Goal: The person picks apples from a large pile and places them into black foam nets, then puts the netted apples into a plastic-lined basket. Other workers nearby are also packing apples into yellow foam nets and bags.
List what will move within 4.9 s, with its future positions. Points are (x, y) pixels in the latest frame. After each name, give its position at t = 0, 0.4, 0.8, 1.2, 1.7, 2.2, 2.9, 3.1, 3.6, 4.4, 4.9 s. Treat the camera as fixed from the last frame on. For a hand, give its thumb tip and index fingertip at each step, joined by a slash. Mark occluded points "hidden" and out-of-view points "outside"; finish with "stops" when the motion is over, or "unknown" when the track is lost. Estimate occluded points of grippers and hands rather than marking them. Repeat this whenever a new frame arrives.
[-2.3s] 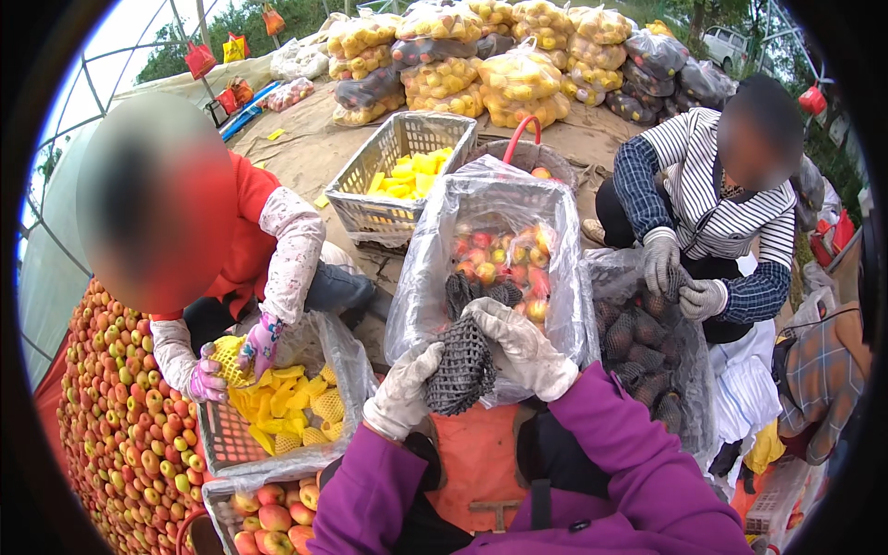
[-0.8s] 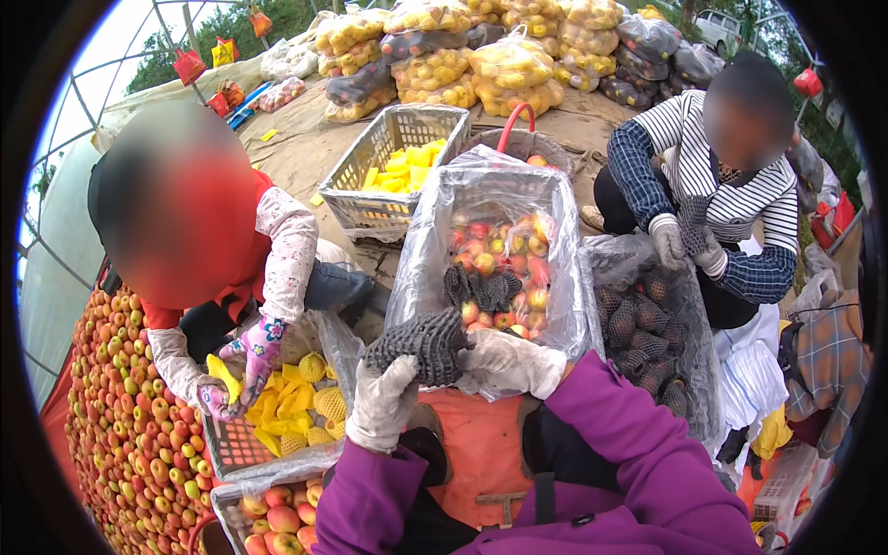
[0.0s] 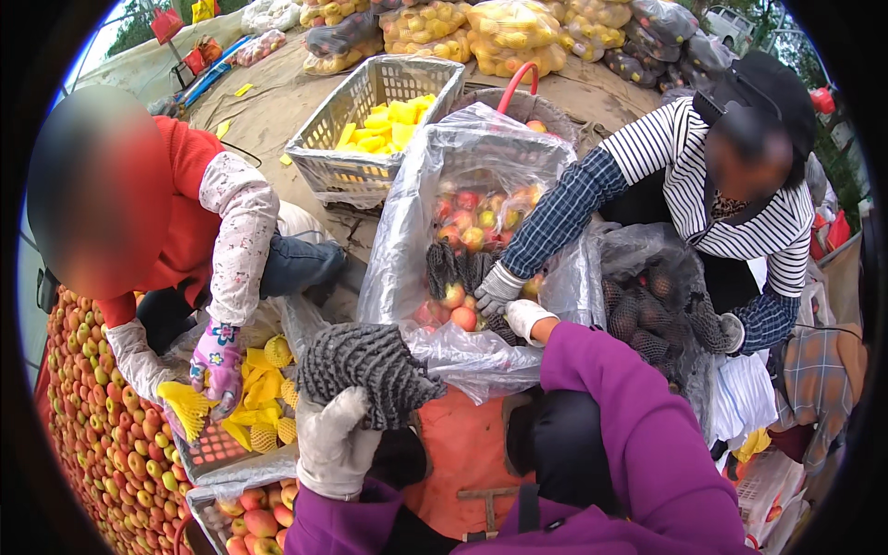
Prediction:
black foam net: (368, 372) (371, 361) (362, 342) (388, 350) (423, 403) (390, 374) (448, 380) (432, 384) (441, 390) (585, 371) (618, 386)
yellow-red apple: hidden hidden (457, 293) (402, 373) (411, 437) (390, 377) (443, 385) (428, 391) (441, 393) (586, 373) (618, 386)
left hand: (359, 395)/(361, 344) (359, 381)/(362, 332) (354, 342)/(373, 313) (399, 378)/(398, 326) (390, 451)/(418, 374) (382, 373)/(367, 329) (485, 427)/(420, 339) (463, 404)/(414, 361) (482, 424)/(418, 349) (469, 379)/(472, 365) (421, 376)/(420, 361)
right hand: (505, 319)/(509, 317) (494, 329)/(501, 308) (468, 309)/(453, 271) (450, 329)/(434, 294) (455, 398)/(404, 382) (418, 428)/(412, 403) (448, 361)/(427, 325) (445, 368)/(421, 336) (444, 393)/(431, 347) (609, 348)/(584, 343) (614, 375)/(625, 355)

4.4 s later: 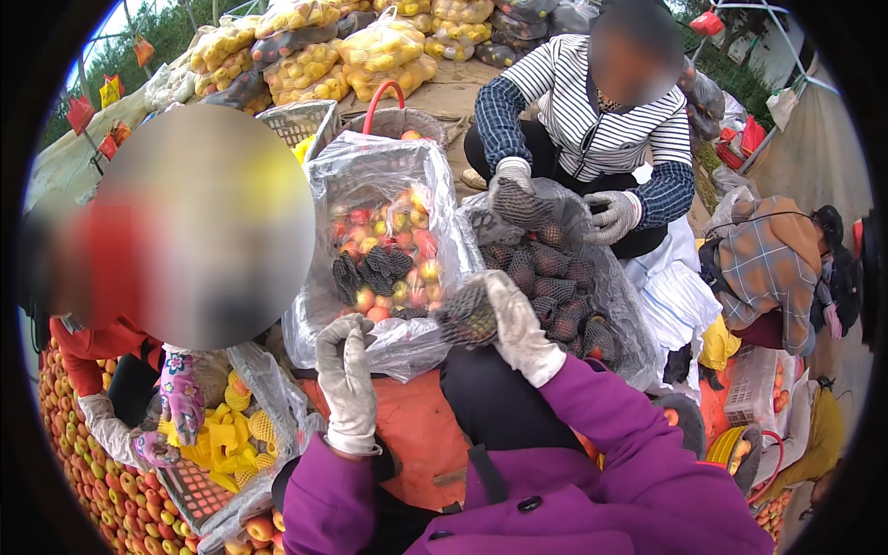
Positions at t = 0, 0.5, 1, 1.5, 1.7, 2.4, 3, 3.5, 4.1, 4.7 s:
black foam net: (469, 315) (532, 331) hidden hidden hidden hidden hidden hidden hidden hidden
yellow-red apple: (470, 316) (532, 331) hidden hidden hidden hidden hidden hidden hidden hidden
black foam net: hidden (395, 309) (390, 312) (321, 288) (311, 347) (324, 337) (307, 371) (300, 387) (265, 354) (260, 315)
red apple: hidden hidden hidden hidden hidden hidden hidden hidden (378, 321) (308, 294)
left hand: (350, 337)/(351, 326) (312, 343)/(308, 332) (286, 343)/(287, 337) (322, 333)/(306, 311) (333, 351)/(320, 326) (341, 369)/(338, 343) (320, 370)/(348, 346) (292, 406)/(322, 361) (243, 377)/(252, 338) (264, 331)/(271, 308)
right hand: (482, 288)/(460, 291) (524, 321)/(529, 300) (402, 320)/(401, 312) (345, 303)/(342, 288) (329, 356)/(324, 332) (373, 316)/(359, 300) (374, 315)/(356, 305) (341, 378)/(324, 368) (380, 335)/(379, 313) (321, 299)/(307, 272)

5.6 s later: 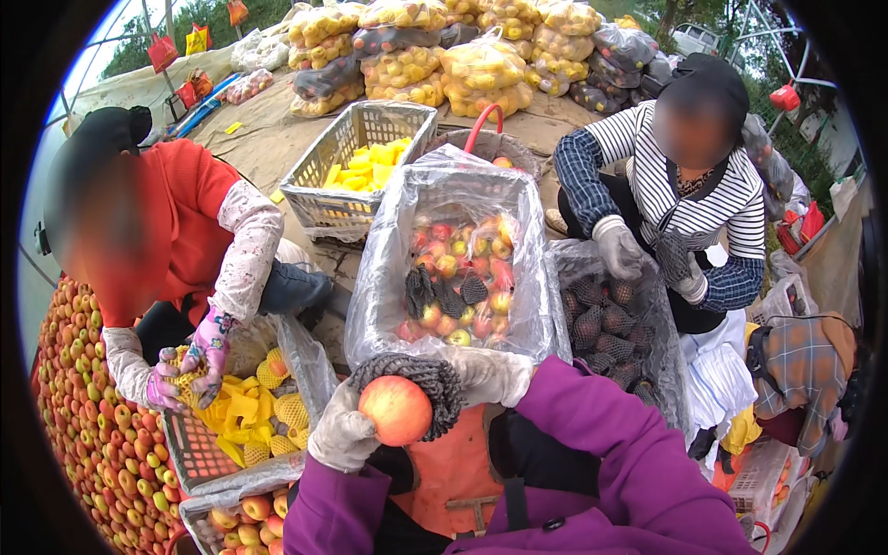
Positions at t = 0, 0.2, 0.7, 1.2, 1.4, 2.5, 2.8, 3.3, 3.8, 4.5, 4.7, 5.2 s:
black foam net: (413, 383) (402, 367) (364, 355) (376, 356) (384, 361) (409, 364) (416, 359) (402, 360) (389, 358) (392, 354) (411, 364) (423, 366)
red apple: (395, 411) (398, 401) (362, 356) (370, 352) (377, 356) (405, 359) (412, 359) (398, 360) (389, 358) (392, 354) (408, 363) (423, 366)
left hand: (369, 426)/(403, 367) (397, 417)/(404, 356) (371, 371)/(344, 331) (366, 376)/(348, 329) (392, 371)/(361, 333) (397, 369)/(389, 328) (427, 380)/(393, 334) (377, 349)/(373, 347) (354, 340)/(364, 327) (352, 343)/(369, 331) (364, 341)/(387, 333) (379, 346)/(389, 330)
right hand: (425, 401)/(388, 369) (423, 376)/(405, 348) (394, 414)/(376, 384) (488, 276)/(490, 269) (492, 264)/(495, 262) (417, 349)/(396, 324) (418, 339)/(406, 316) (427, 347)/(413, 319) (409, 386)/(421, 350) (430, 354)/(454, 307) (421, 364)/(430, 339) (429, 367)/(427, 333)

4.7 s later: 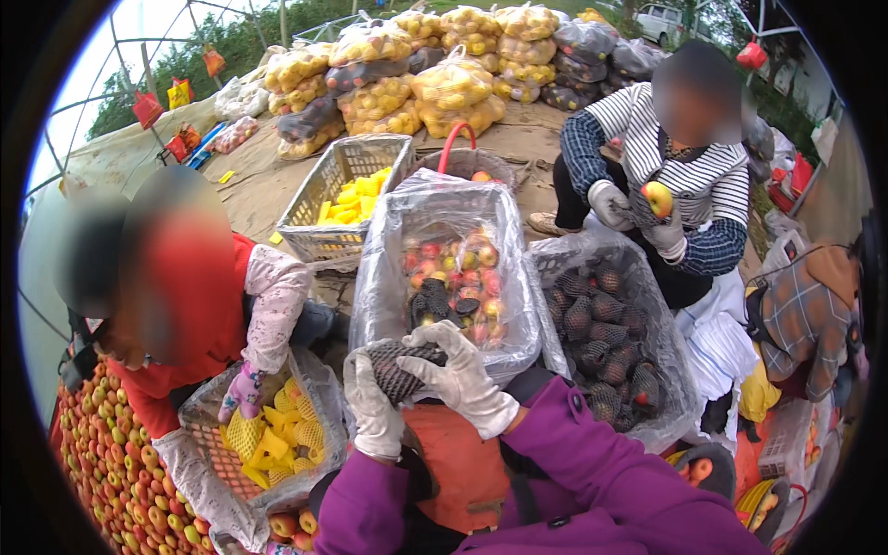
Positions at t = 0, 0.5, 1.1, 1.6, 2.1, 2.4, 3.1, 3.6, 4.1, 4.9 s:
black foam net: (398, 369) (409, 370) (567, 346) hidden hidden hidden hidden hidden hidden hidden
red apple: (395, 369) (409, 370) (570, 346) hidden hidden hidden hidden hidden hidden hidden
bunch of black foam nets: (441, 302) (441, 302) (441, 302) (441, 302) (424, 312) (441, 293) (564, 305) (616, 347) (608, 363) (599, 365)
clear plastic liner bag: (447, 275) (447, 275) (447, 275) (447, 275) (447, 275) (447, 275) (444, 283) (451, 285) (442, 289) (474, 266)
left hand: (357, 355)/(377, 347) (370, 358)/(379, 344) (486, 377)/(485, 357) (496, 429)/(495, 409) (466, 422)/(472, 399) (444, 400)/(437, 369) (430, 373)/(427, 363) (430, 334)/(426, 332) (438, 390)/(440, 392) (458, 338)/(459, 322)
right hand: (405, 367)/(410, 346) (411, 370)/(409, 342) (572, 343)/(573, 328) (511, 316)/(512, 292) (420, 322)/(442, 302) (442, 296)/(443, 290) (563, 307)/(557, 293) (628, 344)/(621, 329) (622, 357)/(612, 352) (615, 354)/(602, 350)

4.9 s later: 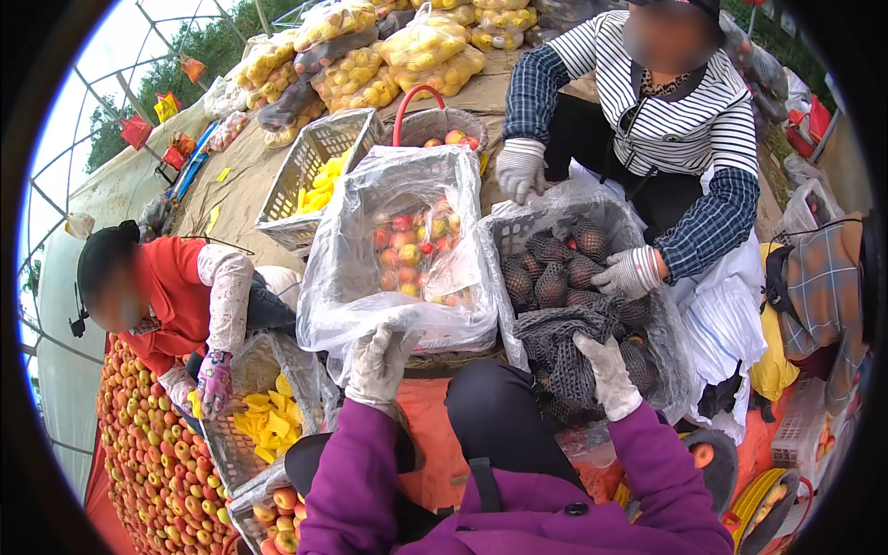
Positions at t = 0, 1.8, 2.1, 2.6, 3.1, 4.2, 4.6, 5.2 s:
bunch of black foam nets: (562, 350) (575, 359) (505, 298) (436, 266) (427, 269) (401, 283) stops
clear plastic liner bag: (402, 250) (432, 118) stops
apple in black foam net: hidden hidden hidden (437, 331) (437, 331) (457, 332) (457, 330) (429, 322)
left hand: (382, 329)/(392, 309) (276, 333)/(296, 314) (333, 353)/(347, 338) (341, 324)/(354, 318) (339, 321)/(352, 314) (354, 336)/(363, 328) stops
right hand: (582, 337)/(569, 330) (579, 327)/(569, 295) (507, 282)/(503, 253) (447, 269)/(460, 254) (441, 245)/(466, 218) (484, 348)/(479, 333) (486, 346)/(479, 332) (470, 335)/(461, 318)

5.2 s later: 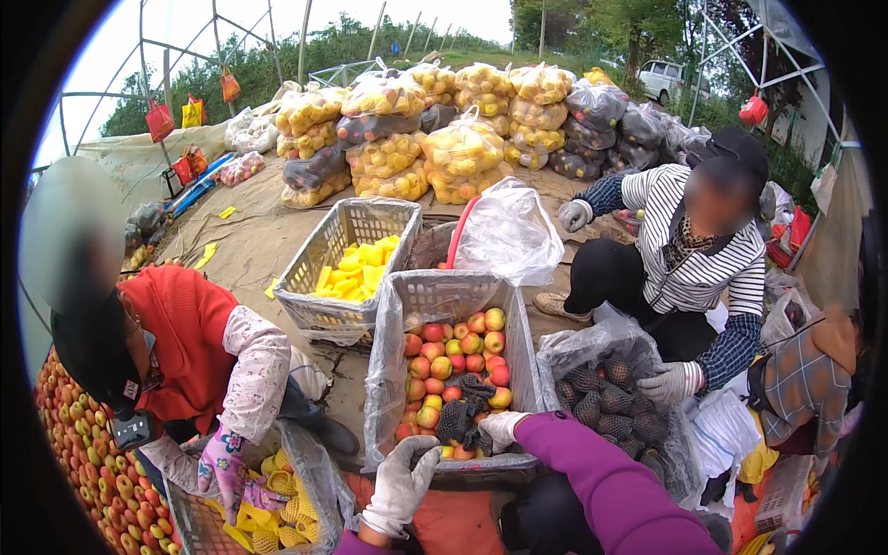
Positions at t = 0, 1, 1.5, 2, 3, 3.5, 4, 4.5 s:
apple in black foam net: (486, 438) (641, 470) hidden hidden hidden hidden hidden hidden
black foam net: (452, 420) (452, 420) (462, 418) (466, 424) (428, 435) (470, 468) (445, 462) (402, 459)
left hand: (441, 452)/(437, 442) (450, 454)/(446, 445) (452, 465)/(445, 452) (438, 441)/(423, 422) (395, 435)/(403, 423) (436, 481)/(464, 459) (424, 475)/(432, 435) (359, 463)/(371, 429)
right hand: (502, 449)/(490, 432) (633, 487)/(636, 455) (492, 437)/(486, 427) (468, 417)/(460, 405) (451, 427)/(439, 419) (451, 429)/(436, 420) (431, 444)/(410, 435) (492, 431)/(495, 429)

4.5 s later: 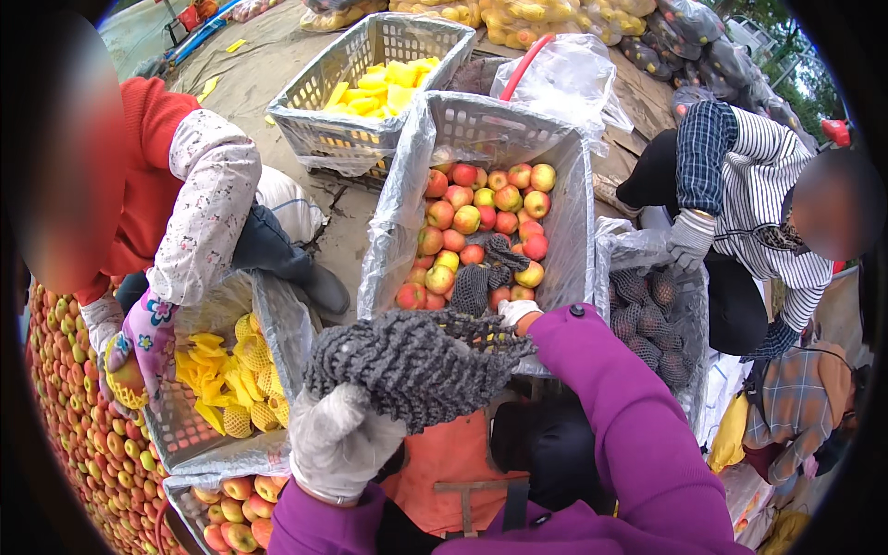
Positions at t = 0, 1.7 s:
black foam net: (409, 368) (450, 361)
left hand: (342, 398)/(369, 331) (425, 403)/(429, 314)
right hand: (503, 312)/(507, 309) (450, 365)/(425, 321)

